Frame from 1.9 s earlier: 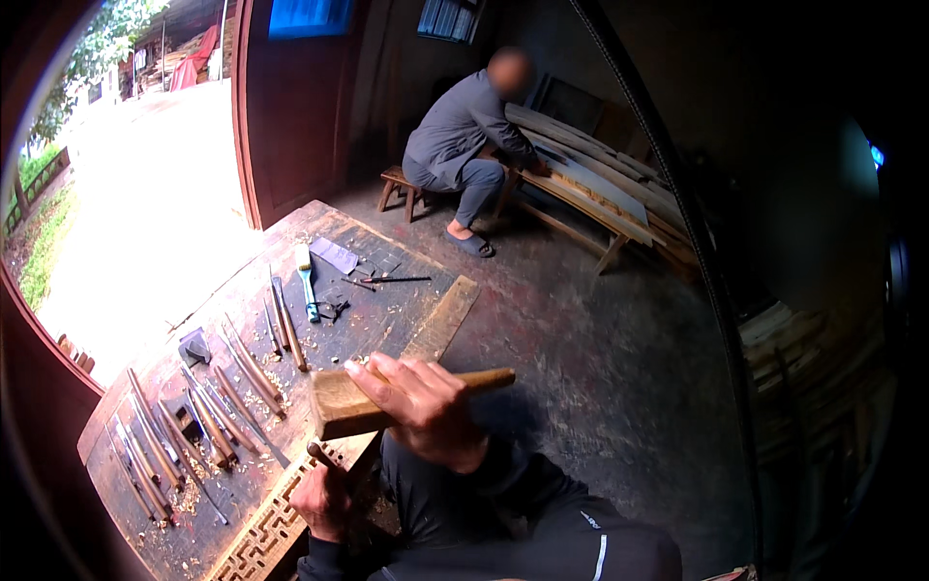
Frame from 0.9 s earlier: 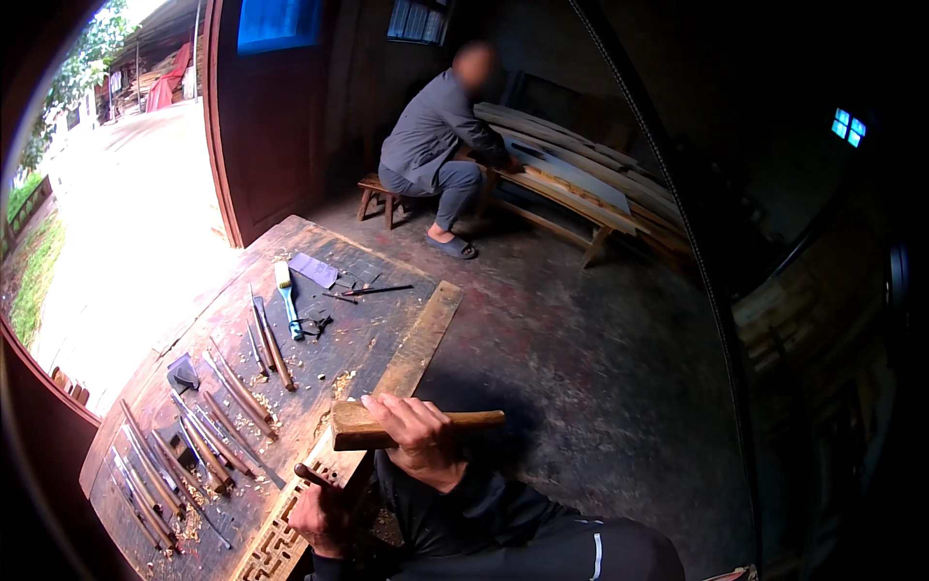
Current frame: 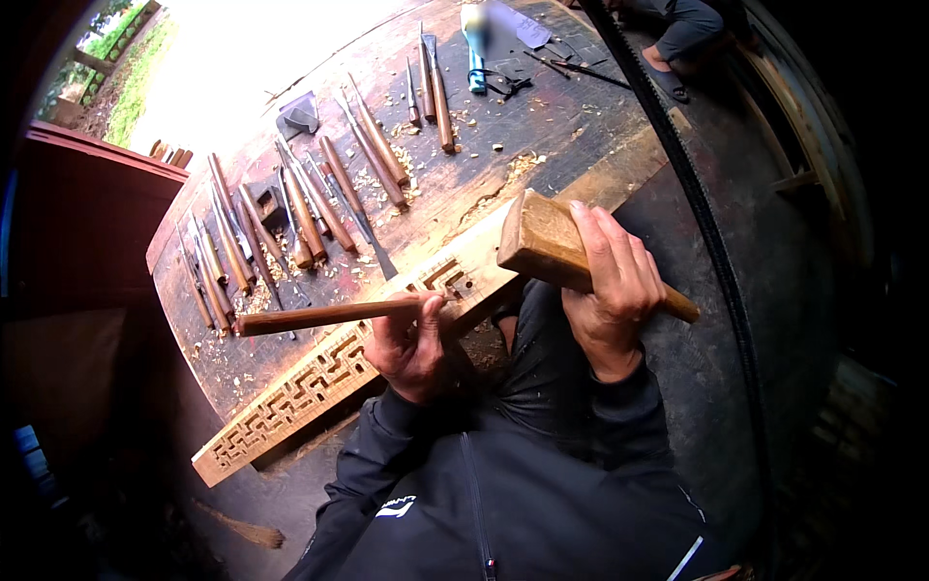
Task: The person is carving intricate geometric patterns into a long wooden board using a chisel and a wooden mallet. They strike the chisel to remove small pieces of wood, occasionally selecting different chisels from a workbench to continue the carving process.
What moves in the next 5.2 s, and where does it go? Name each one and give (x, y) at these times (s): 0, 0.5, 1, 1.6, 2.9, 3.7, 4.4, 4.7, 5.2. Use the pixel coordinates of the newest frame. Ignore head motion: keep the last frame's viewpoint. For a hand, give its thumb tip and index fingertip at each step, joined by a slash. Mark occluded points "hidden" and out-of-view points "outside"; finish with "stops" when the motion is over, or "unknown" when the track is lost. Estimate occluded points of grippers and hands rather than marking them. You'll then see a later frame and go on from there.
wooden mallet: (573, 253) (577, 248) (575, 250) (595, 185) (587, 253) (570, 254) (567, 252) (719, 273) (595, 253)
long wooden-handled chisel: (348, 311) (364, 313) (369, 307) (439, 260) (346, 281) (374, 303) (452, 291) (527, 288) (358, 248)
left hand: (431, 301)/(417, 292) (443, 302)/(437, 292) (445, 297)/(437, 290) (465, 286)/(454, 283) (424, 290)/(405, 274) (447, 301)/(440, 284) (460, 299)/(462, 288) (490, 312)/(478, 278) (424, 286)/(401, 266)
right hand: (575, 251)/(580, 202) (589, 246)/(588, 197) (588, 250)/(587, 198) (594, 188)/(617, 102) (588, 247)/(607, 198) (561, 254)/(587, 209) (567, 249)/(584, 201) (622, 263)/(693, 177) (580, 256)/(624, 207)

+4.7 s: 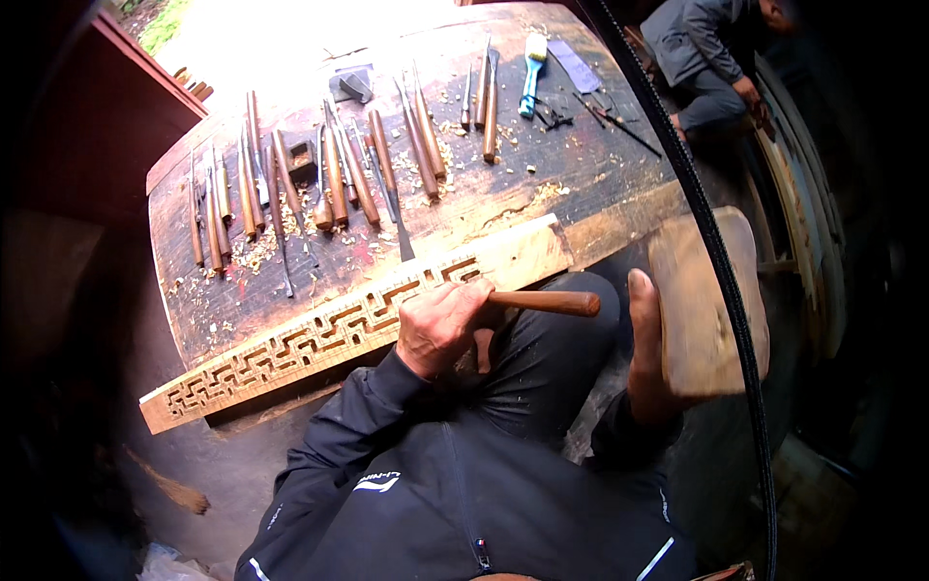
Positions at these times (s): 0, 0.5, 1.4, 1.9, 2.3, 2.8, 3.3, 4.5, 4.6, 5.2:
wooden mallet: (703, 308) (598, 280) (573, 281) (568, 280) (569, 270) (534, 230) (535, 225) (571, 237) (569, 236) (562, 223)
long wooden-handled chisel: (523, 301) (377, 226) (373, 237) (379, 232) (391, 235) (412, 261) (400, 262) (374, 257) (376, 256) (385, 264)
left hand: (483, 315)/(483, 282) (429, 278)/(413, 254) (435, 289)/(440, 264) (435, 289)/(439, 262) (442, 293)/(446, 265) (446, 291)/(451, 280) (448, 290)/(455, 280) (436, 290)/(433, 274) (437, 289)/(434, 273) (444, 292)/(444, 280)
right hand: (631, 287)/(697, 236) (584, 280)/(631, 247) (566, 282)/(605, 250) (570, 281)/(600, 249) (574, 268)/(594, 226) (532, 216)/(546, 141) (526, 201)/(538, 129) (597, 248)/(605, 191) (596, 250)/(602, 192) (598, 240)/(608, 174)

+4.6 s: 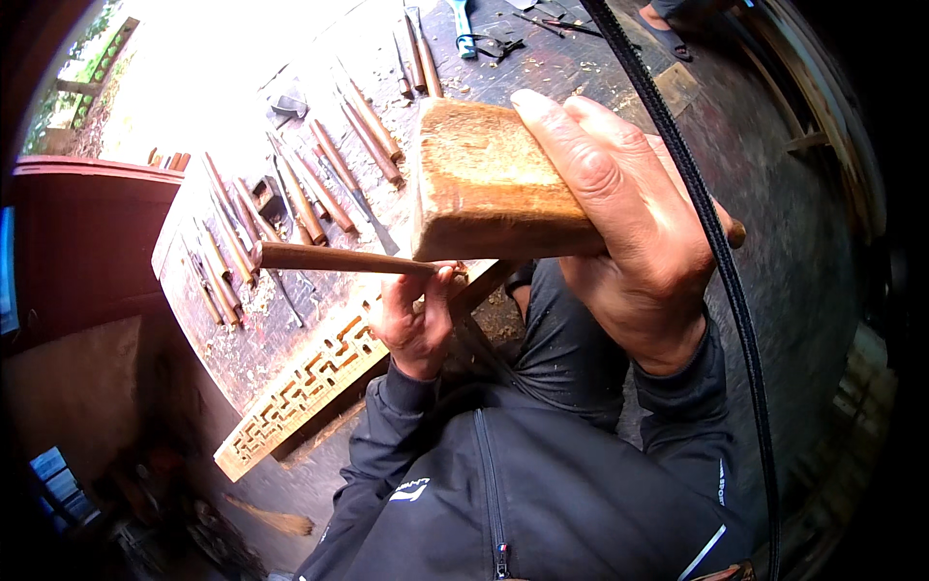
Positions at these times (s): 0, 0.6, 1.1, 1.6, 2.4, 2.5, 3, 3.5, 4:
wooden mallet: (523, 183) (489, 176) (409, 205) (576, 140) (567, 214) (569, 214) (616, 192) (714, 196) (654, 216)
long wooden-handled chisel: (360, 261) (372, 267) (410, 267) (353, 262) (382, 306) (385, 306) (484, 267) (439, 244) (401, 236)
left hand: (436, 272)/(425, 259) (443, 273)/(437, 262) (450, 274)/(444, 262) (438, 261)/(426, 257) (455, 278)/(443, 272) (454, 277)/(444, 274) (468, 280)/(470, 267) (462, 260)/(453, 250) (460, 266)/(446, 259)
right hand: (573, 186)/(535, 113) (557, 176)/(511, 89) (452, 198)/(397, 106) (612, 152)/(593, 74) (556, 217)/(589, 163) (560, 218)/(589, 165) (596, 206)/(632, 145) (629, 178)/(709, 98) (631, 228)/(676, 152)

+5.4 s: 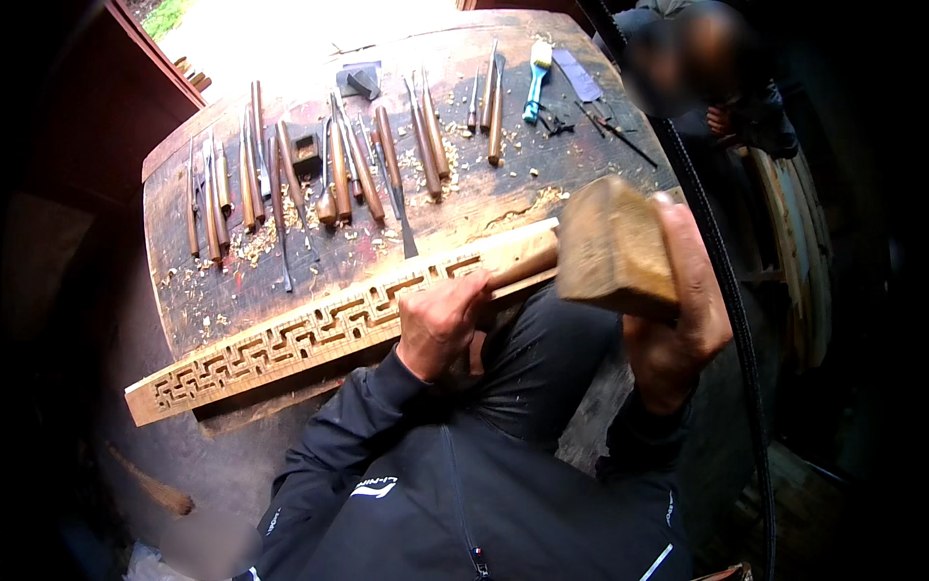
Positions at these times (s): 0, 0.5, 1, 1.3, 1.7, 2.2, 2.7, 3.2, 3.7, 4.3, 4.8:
wooden mallet: (624, 256) (637, 260) (632, 259) (626, 259) (596, 324) (664, 294) (628, 275) (609, 263) (613, 219) (624, 230) (650, 238)
long wooden-handled chisel: (508, 275) (411, 259) (431, 266) (459, 280) (497, 299) (368, 253) (404, 263) (412, 259) (449, 255) (508, 266) (413, 241)
left hand: (480, 293)/(488, 270) (455, 281)/(455, 271) (460, 289)/(464, 278) (464, 301)/(472, 293) (476, 311)/(482, 280) (453, 274)/(445, 264) (462, 288)/(456, 279) (466, 285)/(461, 274) (475, 289)/(465, 286) (491, 288)/(484, 276) (459, 277)/(450, 272)
right hand: (617, 262)/(664, 202) (609, 272)/(665, 221) (598, 274)/(660, 217) (601, 272)/(668, 211) (603, 288)/(651, 230) (626, 288)/(683, 240) (607, 290)/(662, 232) (593, 277)/(643, 215) (617, 230)/(662, 157) (643, 235)/(646, 165) (648, 235)/(673, 190)

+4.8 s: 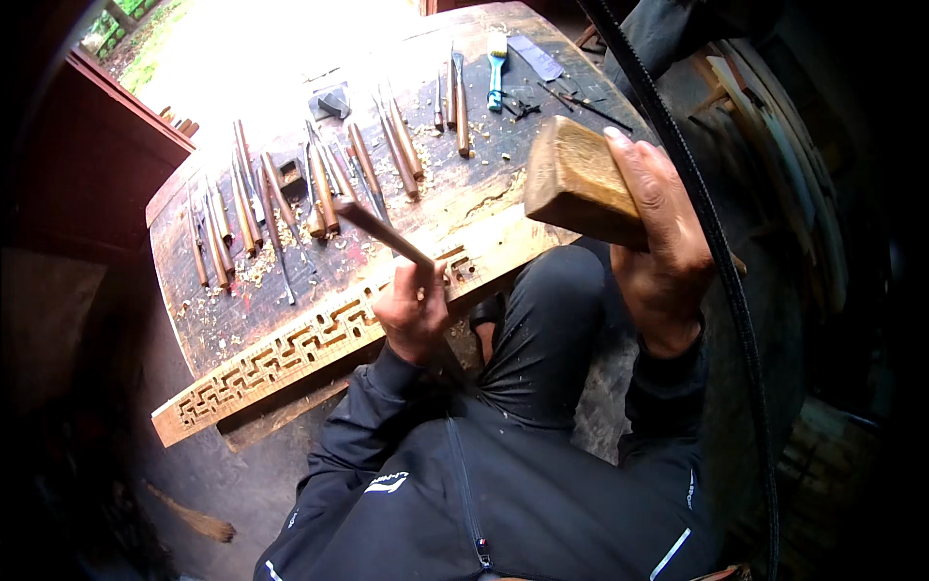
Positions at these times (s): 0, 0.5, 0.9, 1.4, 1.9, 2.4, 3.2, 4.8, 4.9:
wooden mallet: (602, 189) (586, 208) (563, 195) (556, 152) (580, 167) (562, 230) (548, 238) stops
long wooden-handled chisel: (395, 240) (405, 246) (433, 242) (461, 239) (470, 248) (355, 250) (345, 261) (346, 278) (346, 278)
left hand: (444, 267)/(434, 263) (453, 273)/(442, 271) (458, 273)/(451, 267) (466, 274)/(457, 266) (465, 277)/(461, 266) (414, 269)/(395, 251) (401, 273)/(382, 241) (410, 279)/(387, 241) (409, 279)/(387, 241)
right hand: (604, 188)/(609, 134) (598, 215)/(601, 160) (585, 205)/(580, 142) (589, 174)/(567, 102) (596, 167)/(572, 117) (565, 229)/(571, 184) (560, 237)/(550, 198) (552, 246)/(550, 195) (552, 246)/(550, 196)

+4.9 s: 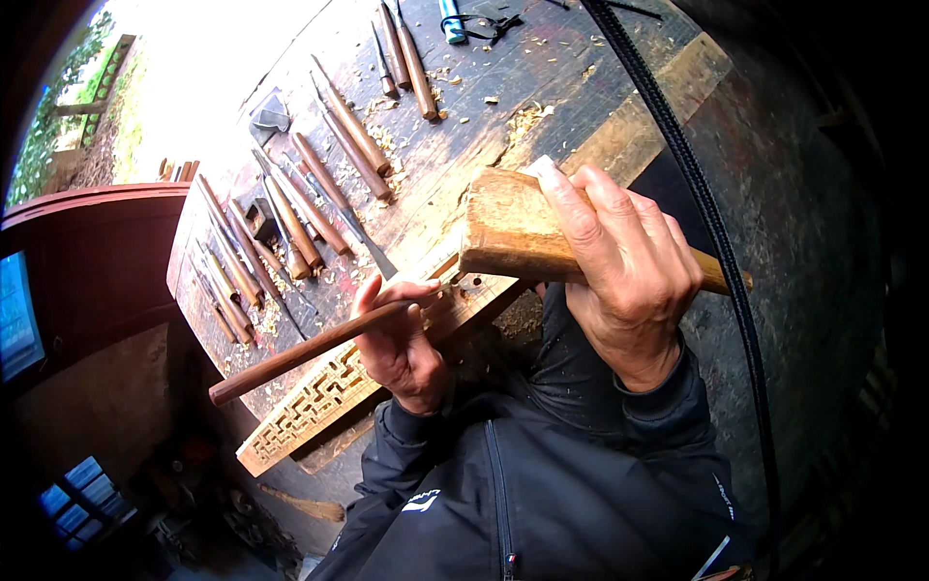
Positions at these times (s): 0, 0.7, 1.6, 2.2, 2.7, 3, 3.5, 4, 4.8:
wooden mallet: (560, 232) (458, 198) (302, 267) (282, 228) (348, 250) (416, 213) (418, 233) (393, 274) (247, 269)
long wooden-handled chisel: (334, 336) (329, 303) (327, 286) (325, 275) (305, 307) (316, 285) (327, 308) (285, 329) (312, 305)
left hand: (409, 306)/(367, 275) (414, 289)/(403, 260) (416, 293)/(409, 276) (424, 284)/(413, 272) (368, 290)/(362, 271) (413, 281)/(388, 266) (415, 288)/(392, 274) (417, 290)/(400, 276) (415, 290)/(397, 282)
right hand: (579, 231)/(551, 168) (452, 157)/(415, 97) (227, 288)/(221, 272) (223, 243)/(143, 234) (370, 187)/(228, 123) (467, 195)/(384, 112) (463, 217)/(399, 123) (419, 247)/(338, 169) (248, 266)/(159, 231)

